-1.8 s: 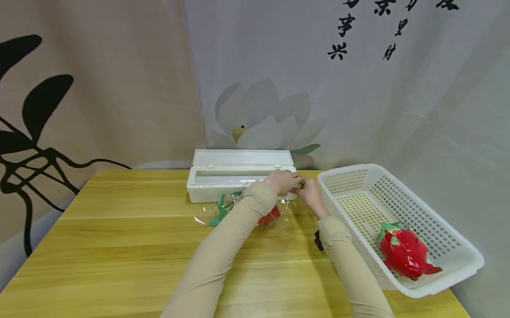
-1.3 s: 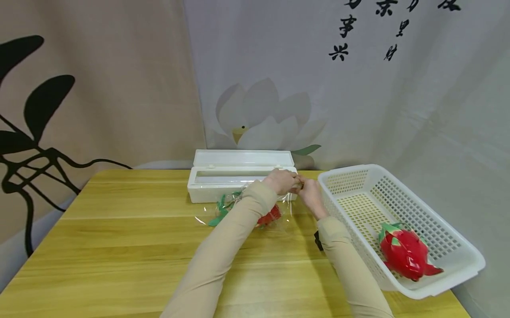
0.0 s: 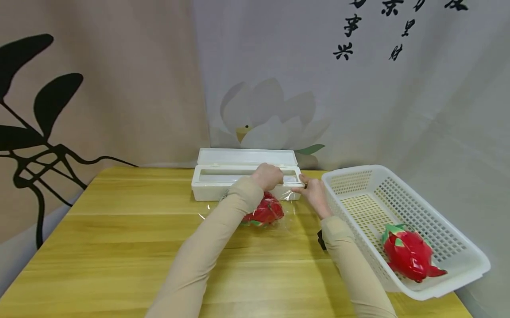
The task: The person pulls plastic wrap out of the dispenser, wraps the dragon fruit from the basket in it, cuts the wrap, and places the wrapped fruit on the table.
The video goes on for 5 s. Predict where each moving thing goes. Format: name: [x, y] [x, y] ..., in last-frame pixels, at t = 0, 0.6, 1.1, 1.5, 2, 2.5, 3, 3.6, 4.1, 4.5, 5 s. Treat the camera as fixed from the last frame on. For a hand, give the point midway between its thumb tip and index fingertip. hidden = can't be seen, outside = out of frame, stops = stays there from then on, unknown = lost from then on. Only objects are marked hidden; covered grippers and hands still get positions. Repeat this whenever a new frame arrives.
red and green dragon fruit: [257, 210] [257, 210] [257, 210] [257, 210] [257, 210] [257, 210] [257, 210] [257, 210] [247, 208] [247, 210] [246, 216]
clear plastic wrap sheet: [257, 204] [257, 204] [257, 204] [257, 204] [257, 204] [246, 205] [247, 205] [246, 205] [247, 207] [247, 209] [248, 216]
small green cutter slider: [279, 183] [250, 182] [224, 183] [204, 181] hidden hidden hidden [196, 180] stops
left hand: [271, 184] [247, 186] [223, 185] [205, 184] [204, 184] [199, 185] [203, 186] [216, 198] [221, 208] [221, 208] [218, 206]
right hand: [291, 181] [290, 181] [290, 181] [291, 181] [289, 181] [290, 181] [284, 185] [273, 197] [271, 207] stops

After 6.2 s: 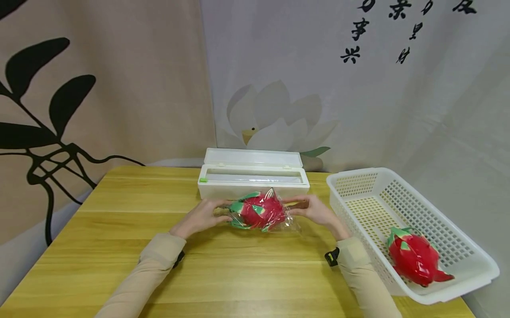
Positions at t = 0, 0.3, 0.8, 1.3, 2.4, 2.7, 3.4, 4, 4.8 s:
right hand: [280, 207] [278, 206] [277, 207] [279, 206] [285, 202] [269, 199] [267, 203] [270, 211] [270, 208]

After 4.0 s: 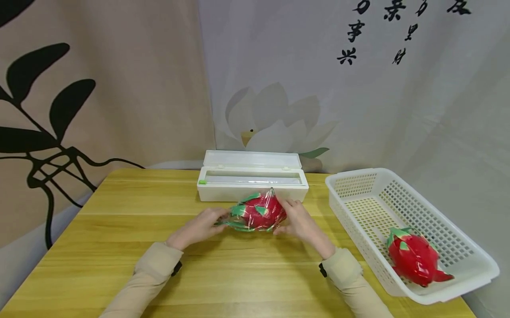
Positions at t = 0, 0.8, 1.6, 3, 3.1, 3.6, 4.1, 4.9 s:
red and green dragon fruit: [257, 213] [258, 209] [256, 215] [251, 205] [251, 205] [241, 207] [220, 210] [176, 209]
clear plastic wrap sheet: [257, 212] [258, 209] [256, 215] [253, 205] [253, 205] [242, 207] [222, 210] [178, 209]
left hand: [226, 220] [226, 207] [230, 212] [269, 207] [268, 207] [258, 209] [238, 210] [197, 204]
right hand: [269, 212] [269, 209] [265, 208] [328, 193] stops

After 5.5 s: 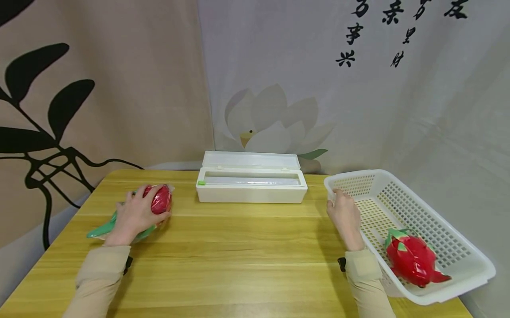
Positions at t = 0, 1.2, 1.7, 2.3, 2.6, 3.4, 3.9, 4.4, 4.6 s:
red and green dragon fruit: [140, 211] [118, 216] stops
clear plastic wrap sheet: [142, 211] [118, 217] stops
left hand: [162, 199] [140, 196] [191, 182] [212, 181] [212, 180] [214, 176] [209, 175] [211, 170] [211, 167]
right hand: [327, 195] [328, 192] [300, 178] [284, 180] [284, 178] [284, 175] [282, 176] [285, 171] [286, 169]

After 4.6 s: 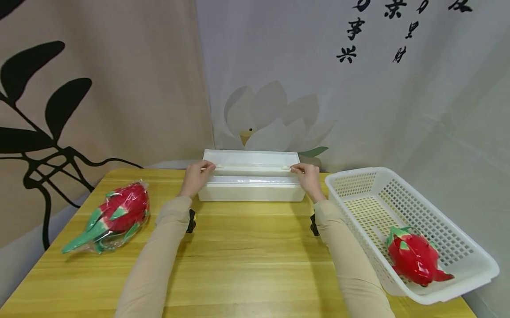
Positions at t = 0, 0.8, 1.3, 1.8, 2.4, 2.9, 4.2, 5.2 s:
clear plastic wrap sheet: [252, 173] [253, 168] [254, 166] [254, 164] [254, 161] [255, 157] [255, 150] [256, 144]
left hand: [211, 166] [209, 158] [209, 154] [208, 150] [207, 143] [206, 138] [202, 124] [199, 114]
right hand: [286, 167] [289, 161] [290, 158] [292, 156] [294, 151] [296, 145] [301, 132] [304, 122]

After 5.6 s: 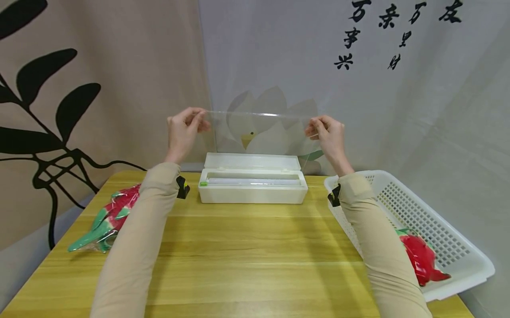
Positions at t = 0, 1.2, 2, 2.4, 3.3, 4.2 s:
clear plastic wrap sheet: [257, 144] [258, 138] [259, 133] [259, 130] [259, 125] [260, 121]
left hand: [202, 113] [200, 98] [198, 89] [199, 84] [195, 73] [193, 68]
right hand: [305, 121] [311, 108] [315, 100] [318, 96] [323, 86] [332, 81]

